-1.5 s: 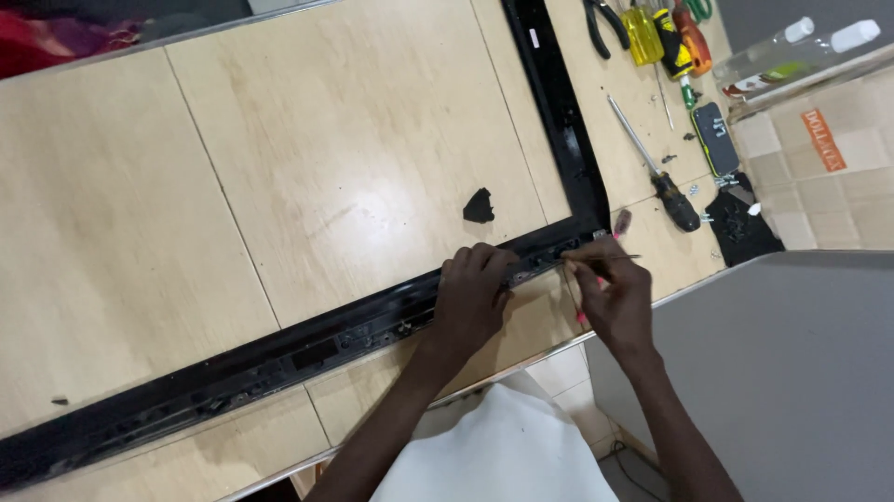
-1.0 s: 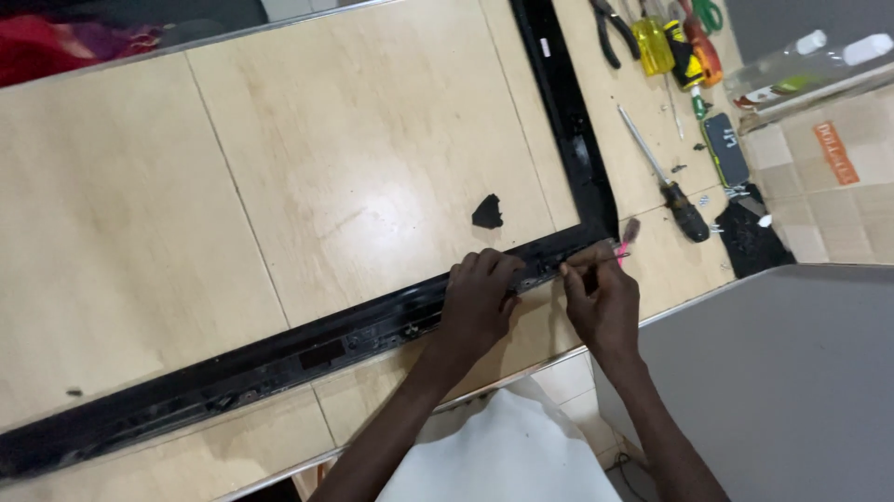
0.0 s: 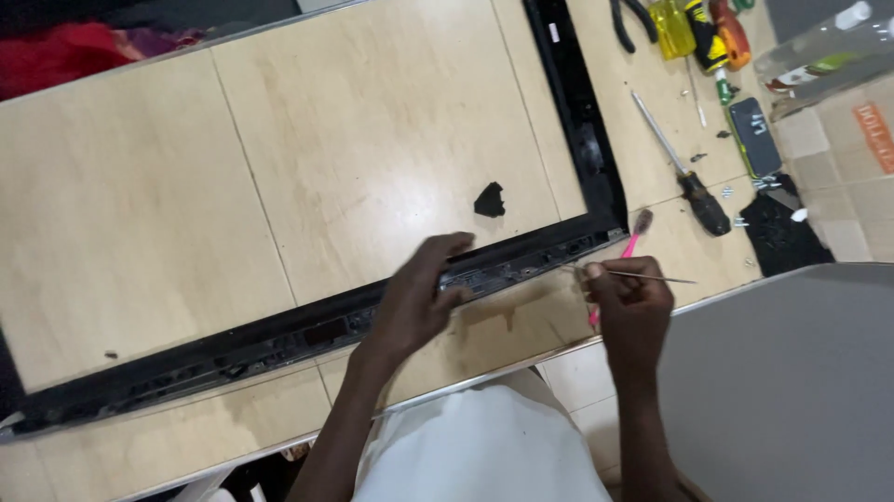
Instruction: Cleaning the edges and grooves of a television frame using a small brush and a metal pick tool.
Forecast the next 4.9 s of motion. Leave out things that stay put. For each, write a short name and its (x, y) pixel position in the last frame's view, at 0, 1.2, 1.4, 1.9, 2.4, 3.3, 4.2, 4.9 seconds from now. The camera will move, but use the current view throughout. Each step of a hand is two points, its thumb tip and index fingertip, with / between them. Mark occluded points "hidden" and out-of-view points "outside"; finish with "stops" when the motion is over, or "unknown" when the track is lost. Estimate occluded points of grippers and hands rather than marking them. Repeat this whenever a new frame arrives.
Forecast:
thin metal pick tool: (631, 275) (552, 289) (561, 291) (545, 288) (554, 284) (556, 252) (619, 287) (564, 300)
small black cloth scrap: (489, 201) (440, 285) (436, 283) (434, 285) (436, 284) (431, 222) (436, 257) (496, 283)
left hand: (469, 291)/(471, 233) (440, 288)/(443, 275) (433, 289)/(435, 275) (432, 293)/(434, 279) (431, 289)/(433, 277) (428, 235)/(427, 221) (455, 256)/(449, 245) (502, 301)/(501, 274)
right hand: (589, 267)/(601, 266) (532, 289)/(537, 281) (540, 289)/(546, 283) (521, 287)/(527, 280) (531, 284)/(539, 276) (536, 247)/(538, 247) (596, 276)/(604, 283) (529, 295)/(539, 291)

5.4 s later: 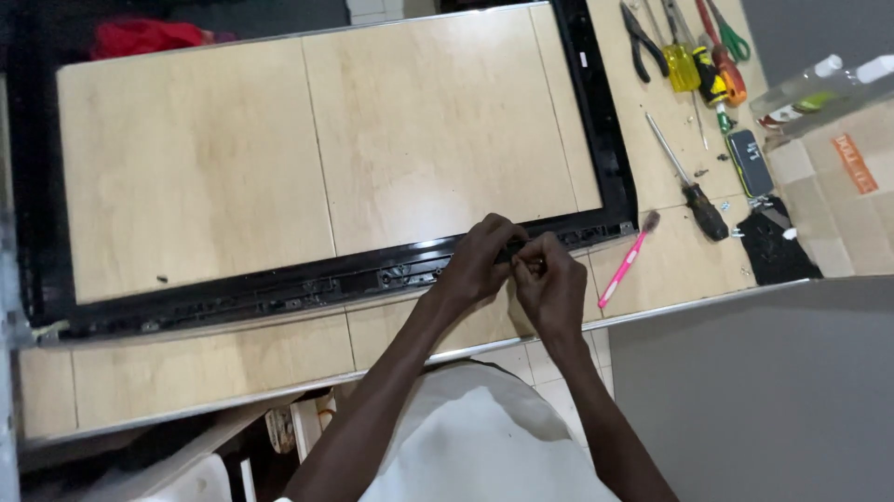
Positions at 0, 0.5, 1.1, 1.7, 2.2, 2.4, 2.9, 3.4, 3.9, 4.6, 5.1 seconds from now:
thin metal pick tool: (531, 261) (526, 262) (519, 263) (516, 263) (528, 270) (569, 283) (528, 265) (577, 267) (563, 258) (597, 285) (524, 275)
small black cloth scrap: (513, 247) (509, 253) (504, 252) (504, 253) (506, 255) (508, 256) (505, 254) (507, 254) (507, 255) (460, 253) (472, 262)
left hand: (520, 265)/(527, 238) (511, 271)/(522, 238) (505, 269)/(515, 249) (506, 266)/(513, 248) (513, 267)/(514, 251) (506, 268)/(513, 251) (506, 272)/(512, 244) (506, 269)/(516, 245) (510, 270)/(514, 251) (465, 251)/(468, 231) (474, 270)/(478, 259)
right hand: (522, 258)/(525, 256) (527, 259)/(528, 259) (521, 263)/(520, 263) (520, 256)/(519, 257) (525, 264)/(527, 268) (545, 269)/(561, 278) (524, 260)/(527, 262) (554, 257)/(574, 262) (547, 251)/(560, 251) (589, 278)/(600, 279) (507, 268)/(523, 270)

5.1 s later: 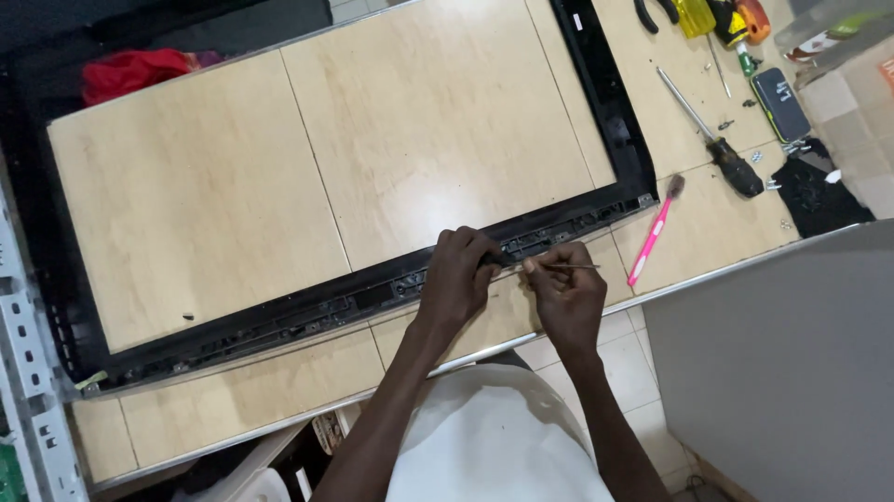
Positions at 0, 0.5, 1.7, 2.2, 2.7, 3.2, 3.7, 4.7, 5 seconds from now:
thin metal pick tool: (550, 266) (518, 264) (597, 279) (568, 305) (593, 286) (613, 304) (630, 307) (623, 304) (618, 306)
small black cloth scrap: (493, 258) (483, 263) (409, 229) (415, 269) (513, 259) (512, 262) (386, 181) (439, 238) (451, 259)
left hand: (497, 266)/(499, 254) (491, 276)/(495, 242) (402, 225)/(408, 221) (399, 249)/(398, 213) (503, 276)/(504, 262) (503, 274)/(503, 263) (381, 183)/(381, 179) (432, 251)/(435, 230) (462, 243)/(462, 228)
right hand: (531, 261)/(548, 261) (506, 263)/(510, 262) (574, 270)/(590, 271) (553, 280)/(567, 281) (575, 277)/(593, 280) (598, 293)/(614, 297) (614, 295)/(631, 299) (604, 288)/(618, 292) (603, 301)/(618, 304)

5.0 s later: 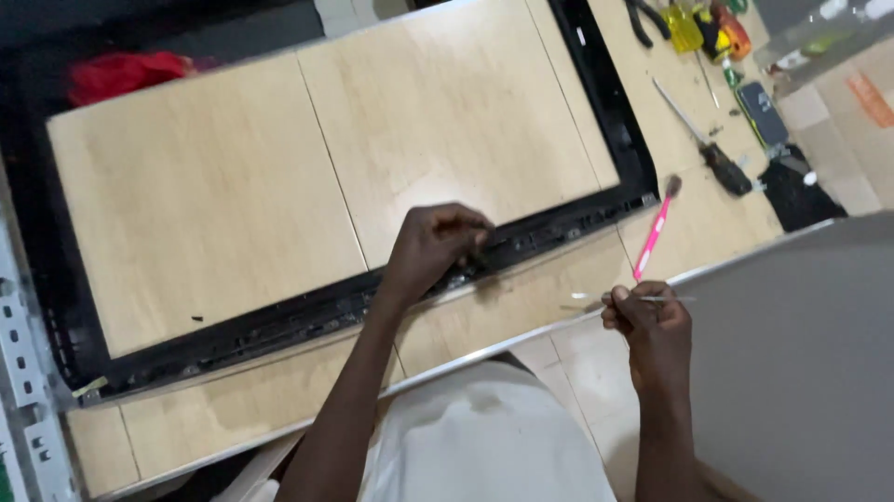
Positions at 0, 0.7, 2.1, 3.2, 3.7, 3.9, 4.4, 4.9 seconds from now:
thin metal pick tool: (634, 297) (660, 249) (624, 206) (584, 220) (596, 217) (606, 230) (559, 252) (577, 244)
small black cloth scrap: (476, 254) (554, 236) (570, 230) (559, 237) (552, 239) (536, 246) (513, 260) (533, 254)
left hand: (488, 238)/(487, 224) (550, 233)/(558, 220) (575, 249)/(573, 216) (561, 255)/(564, 214) (557, 259)/(558, 215) (524, 270)/(515, 215) (456, 301)/(452, 258) (457, 296)/(450, 256)
right hand: (620, 292)/(634, 296) (641, 243)/(662, 247) (605, 207)/(616, 205) (567, 223)/(576, 222) (569, 223)/(581, 219) (586, 230)/(603, 228) (536, 250)/(551, 248) (551, 244)/(560, 244)

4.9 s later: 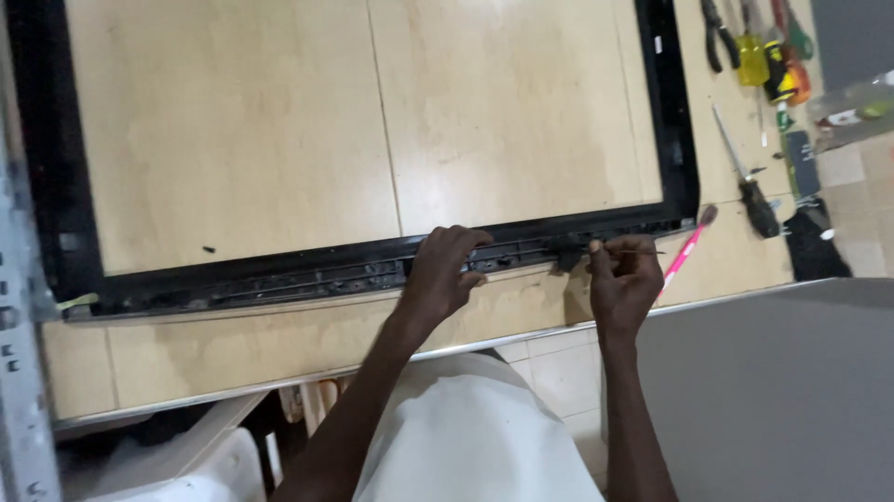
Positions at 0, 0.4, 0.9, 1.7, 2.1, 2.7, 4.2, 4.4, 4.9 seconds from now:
thin metal pick tool: (617, 251) (597, 255) (583, 264) (596, 275) (565, 255) (573, 254) (593, 252) (601, 260) (621, 274)
small black cloth scrap: (570, 252) (553, 261) (534, 260) (535, 260) (529, 255) (536, 251) (557, 237) stops
right hand: (590, 246)/(601, 248) (574, 251)/(586, 252) (563, 255)/(570, 258) (572, 257)/(585, 262) (551, 247)/(561, 247) (551, 242)/(563, 246) (581, 246)/(585, 251) (584, 253)/(592, 254) (593, 261)/(603, 271)

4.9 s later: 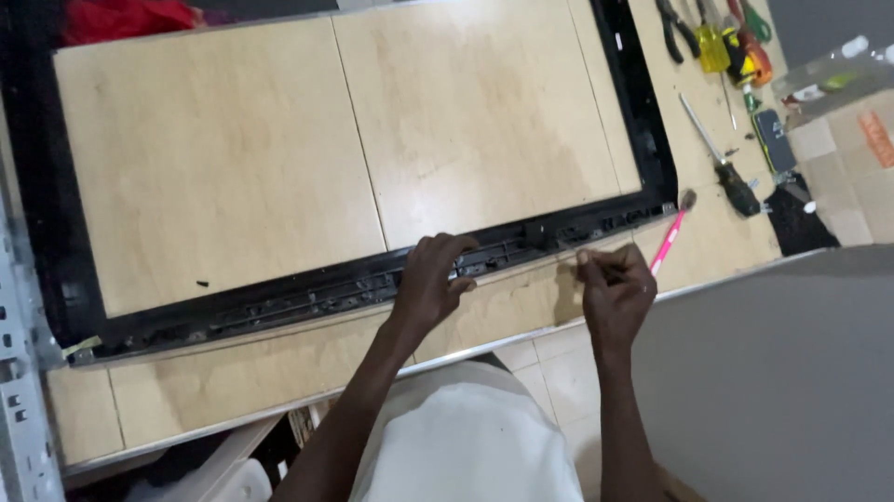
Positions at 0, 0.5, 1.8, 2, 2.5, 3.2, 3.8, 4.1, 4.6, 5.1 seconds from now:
thin metal pick tool: (603, 265) (603, 261) (569, 270) (561, 265) (548, 268) (558, 259) (567, 264) (538, 258) (497, 254) (514, 241)
small black cloth scrap: (539, 234) (539, 234) hidden hidden hidden (490, 242) (502, 242) (494, 246) (465, 261) (478, 256)
left hand: (474, 287)/(475, 245) (475, 287)/(476, 245) (473, 287)/(474, 246) (473, 288)/(474, 246) (473, 289)/(474, 246) (475, 289)/(473, 243) (488, 249)/(489, 247) (480, 262)/(482, 242) (461, 291)/(459, 251) (458, 292)/(458, 255)
right hand: (576, 255)/(586, 264) (578, 252)/(587, 254) (534, 259)/(546, 262) (543, 258)/(551, 263) (535, 263)/(546, 269) (528, 248)/(539, 254) (543, 252)/(555, 258) (518, 252)/(530, 255) (476, 250)/(487, 250) (490, 246)/(503, 245)

